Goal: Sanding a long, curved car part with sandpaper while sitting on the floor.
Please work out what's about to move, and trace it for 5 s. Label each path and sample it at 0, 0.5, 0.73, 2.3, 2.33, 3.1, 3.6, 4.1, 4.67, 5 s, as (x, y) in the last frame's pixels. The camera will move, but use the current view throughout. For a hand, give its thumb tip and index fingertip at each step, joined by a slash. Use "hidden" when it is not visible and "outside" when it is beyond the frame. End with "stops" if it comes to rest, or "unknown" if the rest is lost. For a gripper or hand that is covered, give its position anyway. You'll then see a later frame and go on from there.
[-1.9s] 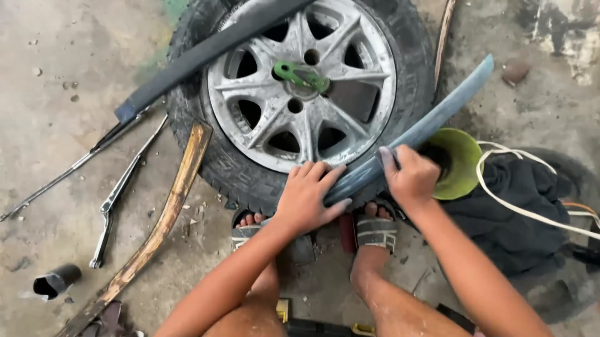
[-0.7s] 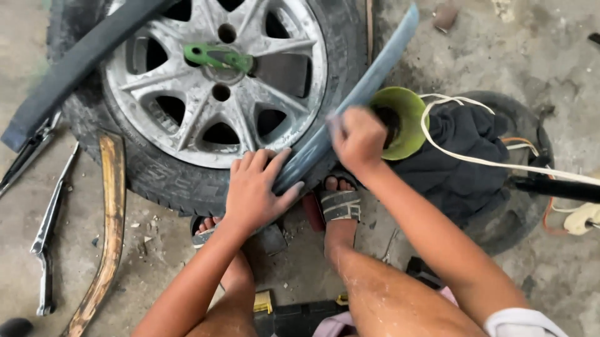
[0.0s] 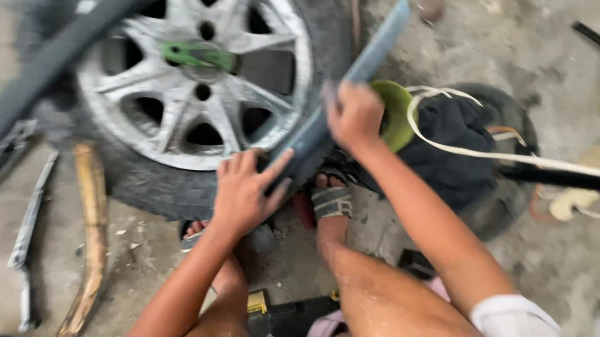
long curved blue-gray car trim: (323, 120) (316, 120) (321, 119) (278, 83) (277, 90) (285, 117) (290, 113) (288, 121) (284, 121) (278, 124)
folded gray sandpaper: (330, 95) (310, 105) (348, 68) (324, 29) (319, 32) (303, 77) (373, 201) (510, 181) (465, 196) (374, 183)
dark gray cloth: (442, 154) (442, 154) (442, 154) (442, 154) (442, 154) (442, 154) (442, 154) (464, 158) (451, 151) (451, 151)
left hand: (288, 183)/(291, 154) (284, 182)/(287, 152) (284, 183)/(289, 150) (256, 170)/(248, 139) (259, 173)/(246, 139) (260, 197)/(257, 141) (265, 197)/(256, 143) (267, 196)/(259, 146) (263, 195)/(254, 144) (261, 198)/(253, 145)
right hand: (326, 95)/(342, 108) (307, 109)/(322, 119) (340, 73)/(351, 87) (321, 4)/(336, 10) (310, 18)/(328, 20) (298, 61)/(317, 79) (368, 191)/(370, 190) (505, 174)/(515, 181) (457, 178)/(468, 182) (367, 173)/(375, 175)

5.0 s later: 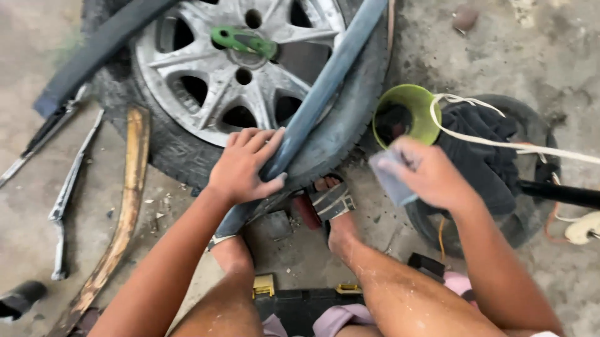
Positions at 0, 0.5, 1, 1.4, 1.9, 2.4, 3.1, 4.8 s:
long curved blue-gray car trim: (309, 112) (328, 125) (322, 128) (316, 128) (313, 131) (323, 123) (317, 132) (323, 127)
folded gray sandpaper: (392, 178) (360, 93) (315, 110) (309, 122) (366, 74) (354, 89) (373, 74) hidden
left hand: (283, 180)/(284, 129) (274, 190)/(288, 143) (270, 197)/(286, 142) (268, 192)/(285, 140) (267, 190)/(285, 139) (271, 188)/(285, 137) (273, 188)/(286, 138) (279, 188)/(278, 127)
right hand: (386, 167)/(394, 170) (357, 71)/(373, 85) (309, 98)/(327, 119) (305, 111)/(323, 121) (369, 46)/(383, 68) (358, 76)/(360, 87) (373, 44)/(386, 64) unknown

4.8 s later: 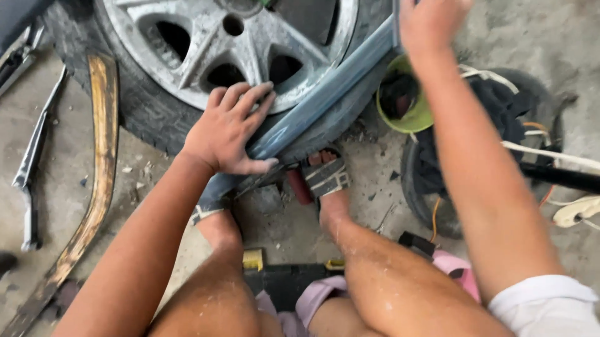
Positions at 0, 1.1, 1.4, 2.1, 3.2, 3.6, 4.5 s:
folded gray sandpaper: hidden (345, 59) (361, 43) (336, 117) (325, 122) (352, 111) (365, 104)

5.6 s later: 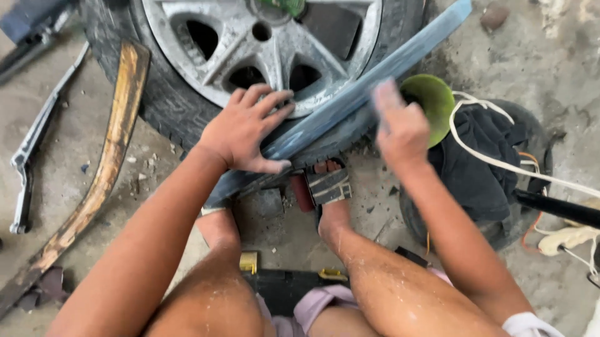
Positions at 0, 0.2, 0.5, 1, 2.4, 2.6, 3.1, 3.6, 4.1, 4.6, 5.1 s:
folded gray sandpaper: (380, 105) (337, 133) (343, 124) (341, 127) (378, 92) (376, 100) (342, 120) (349, 114) (385, 94) (383, 98) (369, 102)
right hand: (377, 115)/(366, 106) (337, 139)/(331, 117) (351, 127)/(349, 108) (359, 129)/(350, 108) (377, 104)/(372, 86) (373, 112)/(366, 89) (364, 128)/(353, 107) (366, 118)/(366, 91) (381, 109)/(384, 85) (379, 112)/(374, 90) (371, 118)/(367, 101)

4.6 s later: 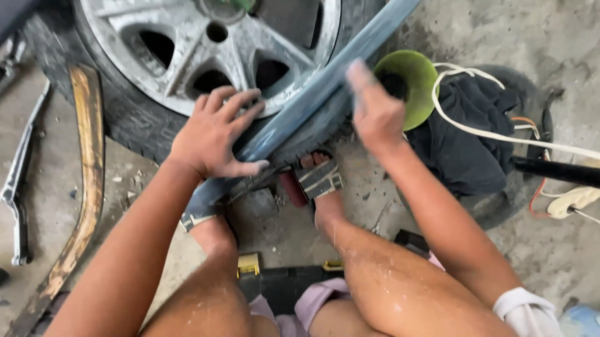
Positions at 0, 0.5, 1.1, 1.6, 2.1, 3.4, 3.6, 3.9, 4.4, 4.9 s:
folded gray sandpaper: (353, 84) (340, 90) (357, 86) (319, 112) (317, 115) (337, 99) (308, 128) (307, 128) (358, 78) (319, 104)
left hand: (264, 166)/(262, 101) (261, 162)/(260, 98) (262, 163)/(260, 99) (264, 167)/(261, 104) (262, 161)/(259, 96) (275, 160)/(274, 100) stops
right hand: (352, 100)/(342, 77) (345, 107)/(337, 90) (349, 106)/(344, 77) (332, 120)/(320, 104) (332, 117)/(328, 92) (339, 114)/(335, 92) (327, 135)/(321, 107) (326, 131)/(318, 105) (348, 100)/(350, 73) (333, 113)/(321, 92)

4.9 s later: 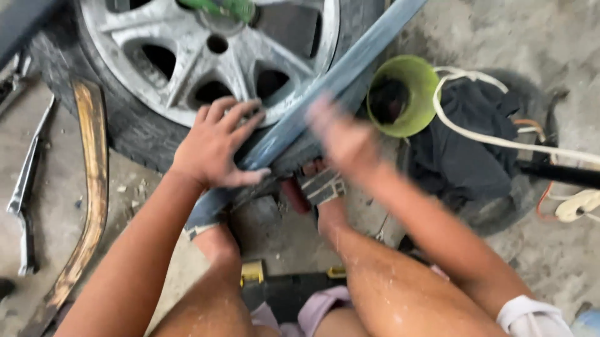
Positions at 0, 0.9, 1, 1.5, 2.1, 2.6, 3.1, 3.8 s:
long curved blue-gray car trim: (307, 105) (319, 96) (312, 98) (305, 100) stops
folded gray sandpaper: (317, 117) (380, 79) (373, 83) (380, 80) (305, 127) (335, 91) (369, 59) (350, 72)
left hand: (269, 176)/(266, 115) (244, 190)/(251, 150) (249, 188)/(254, 147) (244, 186)/(268, 135) (240, 186)/(263, 137) (247, 187)/(262, 140) (244, 187)/(258, 140) (249, 185)/(260, 141)
right hand: (330, 126)/(318, 106) (371, 78)/(369, 60) (366, 83)/(366, 64) (370, 81)/(375, 57) (322, 127)/(307, 118) (337, 93)/(331, 69) (358, 68)/(360, 76) (339, 83)/(331, 63)

